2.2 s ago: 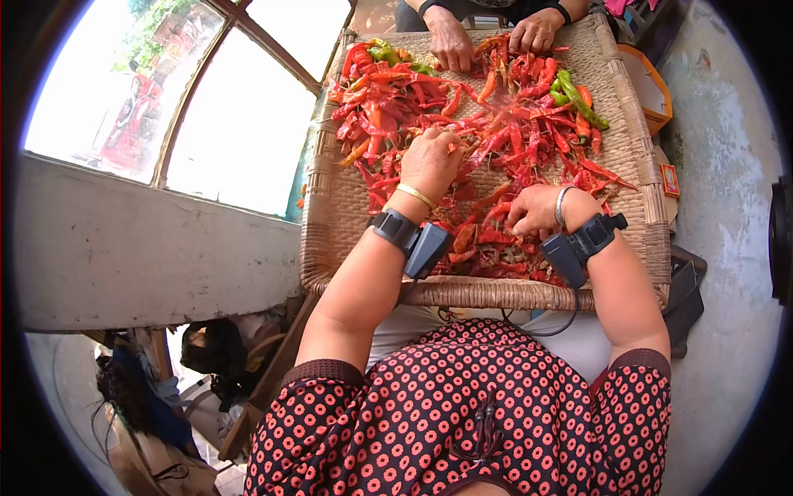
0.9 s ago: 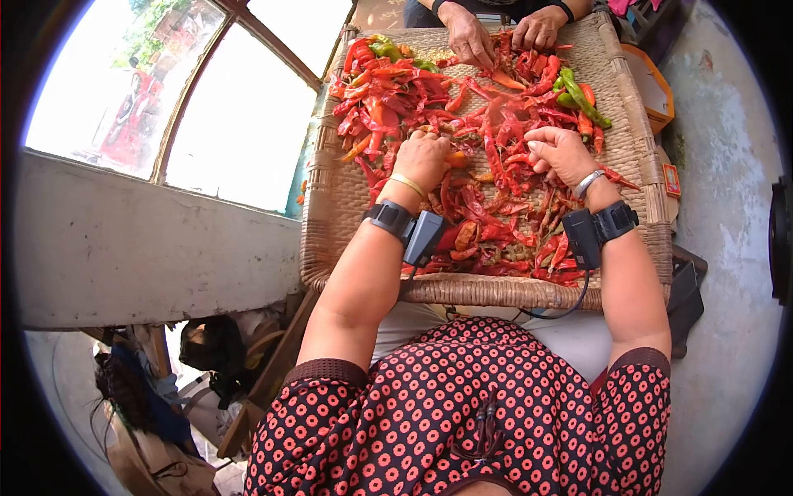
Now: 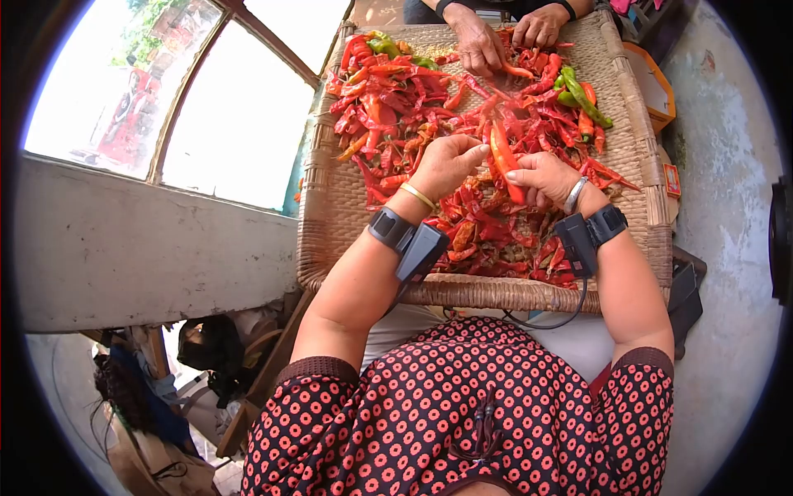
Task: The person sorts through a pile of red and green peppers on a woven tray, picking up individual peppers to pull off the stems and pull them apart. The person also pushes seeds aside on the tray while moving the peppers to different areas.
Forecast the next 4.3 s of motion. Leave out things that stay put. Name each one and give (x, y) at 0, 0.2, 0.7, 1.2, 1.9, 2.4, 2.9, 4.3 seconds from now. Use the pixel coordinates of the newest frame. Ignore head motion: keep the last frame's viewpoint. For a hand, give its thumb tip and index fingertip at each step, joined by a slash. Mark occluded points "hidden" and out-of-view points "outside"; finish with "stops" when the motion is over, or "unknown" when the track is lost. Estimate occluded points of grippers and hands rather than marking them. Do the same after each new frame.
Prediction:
large orange-red pepper: (504, 159) (545, 109) (557, 88) stops
left hand: (487, 149)/(485, 154) (489, 159)/(483, 158) (483, 178)/(480, 157) (490, 182)/(493, 161) (488, 151)/(490, 153) (482, 194)/(472, 174) (500, 188)/(499, 171) (507, 162)/(505, 153)
right hand: (508, 175)/(510, 182) (548, 122)/(541, 128) (519, 176)/(512, 145) (527, 180)/(530, 178) (532, 164)/(537, 161) (570, 180)/(577, 162) (546, 158)/(550, 155) (525, 152)/(528, 157)

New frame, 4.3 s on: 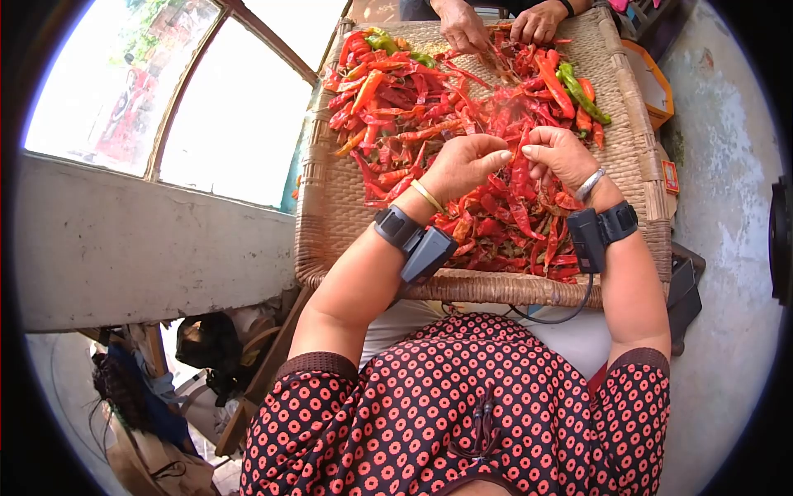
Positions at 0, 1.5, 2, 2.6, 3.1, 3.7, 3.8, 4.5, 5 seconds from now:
glossy red pepper: hidden (514, 190) (480, 110) (473, 105) (473, 105) (473, 105) hidden hidden hidden
long crinkled red pepper: hidden hidden hidden hidden hidden hidden hidden (520, 204) (536, 198)
left hand: (506, 156)/(504, 147) (506, 193)/(507, 174) (470, 119)/(477, 116) (481, 191)/(484, 182) (510, 199)/(511, 192) (492, 150)/(489, 156) (462, 108)/(465, 103) (485, 176)/(479, 174) (484, 163)/(488, 156)
right hand: (523, 146)/(526, 151) (527, 156)/(533, 160) (521, 186)/(528, 182) (524, 202)/(527, 191) (527, 161)/(526, 160) (522, 195)/(524, 190) (518, 208)/(520, 199) (530, 210)/(531, 206) (533, 189)/(528, 184)

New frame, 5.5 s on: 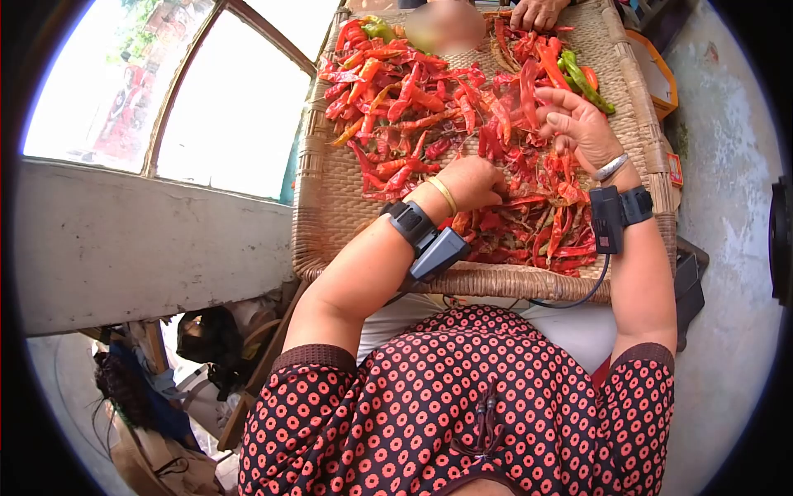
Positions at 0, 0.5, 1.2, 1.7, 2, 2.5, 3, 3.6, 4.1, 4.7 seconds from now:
long crinkled red pepper: (529, 91) (541, 102) (541, 102) (541, 102) (541, 102) (541, 102) (541, 102) hidden hidden hidden
thin red pepper: hidden hidden (502, 189) (509, 72) hidden hidden hidden hidden hidden hidden
broad red pepper: hidden hidden hidden hidden hidden hidden (494, 165) (483, 134) (477, 105) hidden
left hand: (496, 201)/(499, 189) (474, 164)/(476, 159) (466, 181)/(465, 175) (474, 154)/(469, 156) (450, 113)/(447, 106) (457, 166)/(450, 160) (481, 189)/(465, 179) (473, 139)/(478, 138) (466, 101)/(471, 92) (476, 157)/(480, 148)
right hand: (541, 122)/(532, 112) (532, 177)/(529, 167) (542, 191)/(539, 191) (538, 129)/(533, 124) (506, 218)/(496, 214) (498, 210)/(483, 190) (529, 177)/(522, 159) (522, 166)/(519, 162) (537, 121)/(533, 114) (519, 180)/(516, 165)

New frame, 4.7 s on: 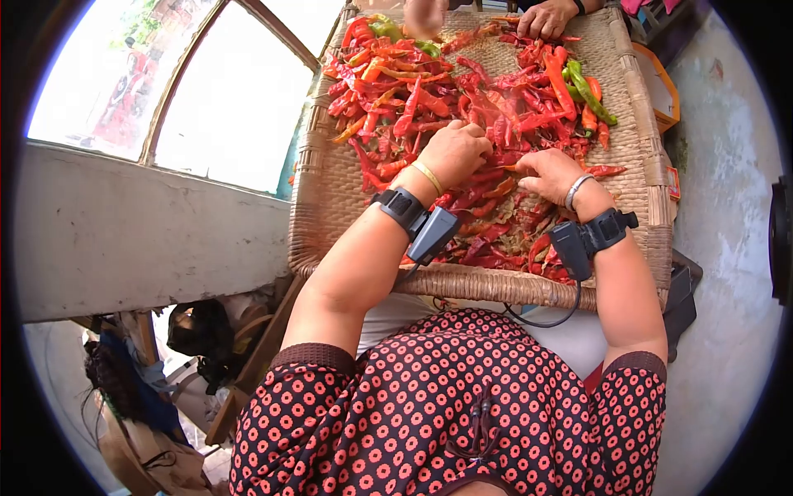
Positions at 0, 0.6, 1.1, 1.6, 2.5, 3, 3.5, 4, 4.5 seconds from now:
left hand: (479, 161)/(484, 152) (481, 155)/(477, 147) (488, 182)/(487, 170) (488, 177)/(490, 165) (512, 180)/(516, 173) (511, 182)/(510, 181) (514, 196)/(517, 196) (498, 173)/(496, 179) (485, 190)/(491, 177)
right hand: (521, 185)/(519, 170) (519, 188)/(519, 174) (525, 178)/(528, 170) (520, 183)/(519, 175) (525, 165)/(519, 156) (525, 170)/(518, 166) (532, 159)/(524, 152) (547, 148)/(547, 145) (515, 207)/(512, 191)

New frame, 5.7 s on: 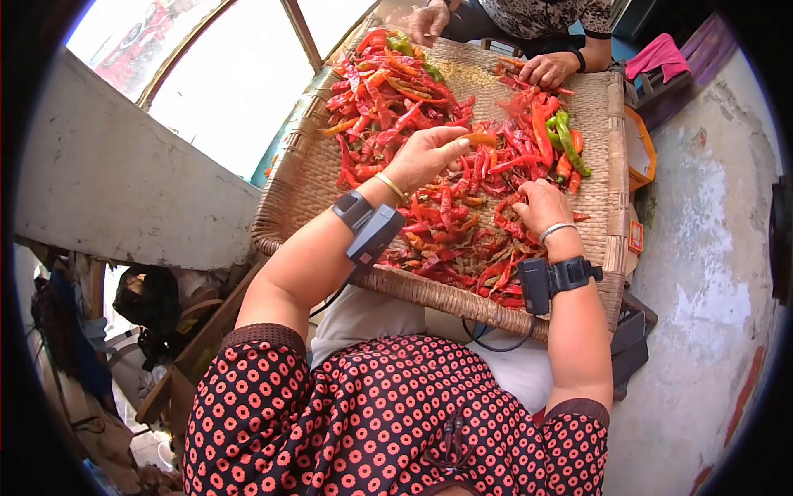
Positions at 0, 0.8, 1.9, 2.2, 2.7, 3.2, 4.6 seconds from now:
small yellow-orange pepper: (481, 140) (497, 130) stops
left hand: (465, 141)/(470, 139) (445, 228)/(442, 219) (471, 202)/(466, 206) (461, 203)/(463, 189) (463, 189)/(455, 185) (481, 211)/(487, 194) (477, 181)/(488, 155)
right hand: (517, 204)/(525, 193) (505, 238)/(513, 227) (509, 192)/(510, 192) (494, 226)/(503, 219) (495, 236)/(501, 223) (501, 224)/(505, 214) (495, 224)/(498, 211)

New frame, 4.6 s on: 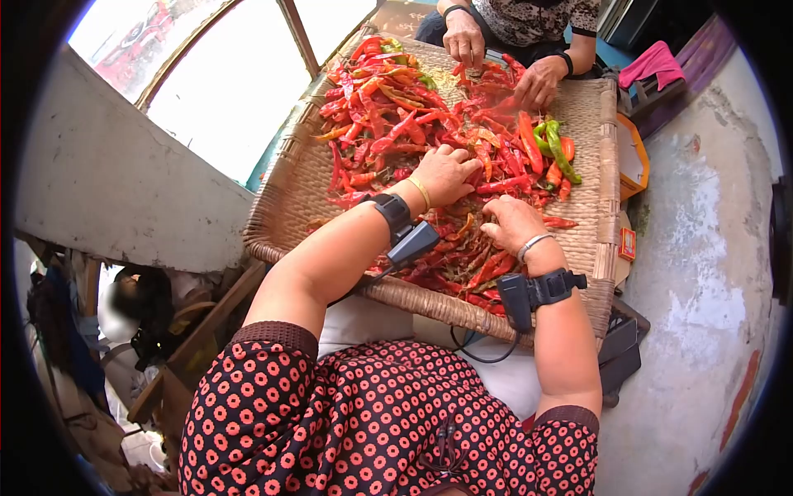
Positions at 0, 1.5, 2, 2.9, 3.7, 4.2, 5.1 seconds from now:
left hand: (467, 189)/(479, 162) (401, 130)/(406, 124) (455, 172)/(459, 165) (492, 184)/(484, 173) (472, 176)/(475, 158) (473, 175)/(476, 162) (472, 164)/(470, 155)
right hand: (484, 231)/(487, 218) (499, 215)/(505, 209) (509, 192)/(514, 191) (505, 176)/(502, 166) (494, 189)/(499, 165) (503, 181)/(502, 181) (588, 168)/(587, 163)

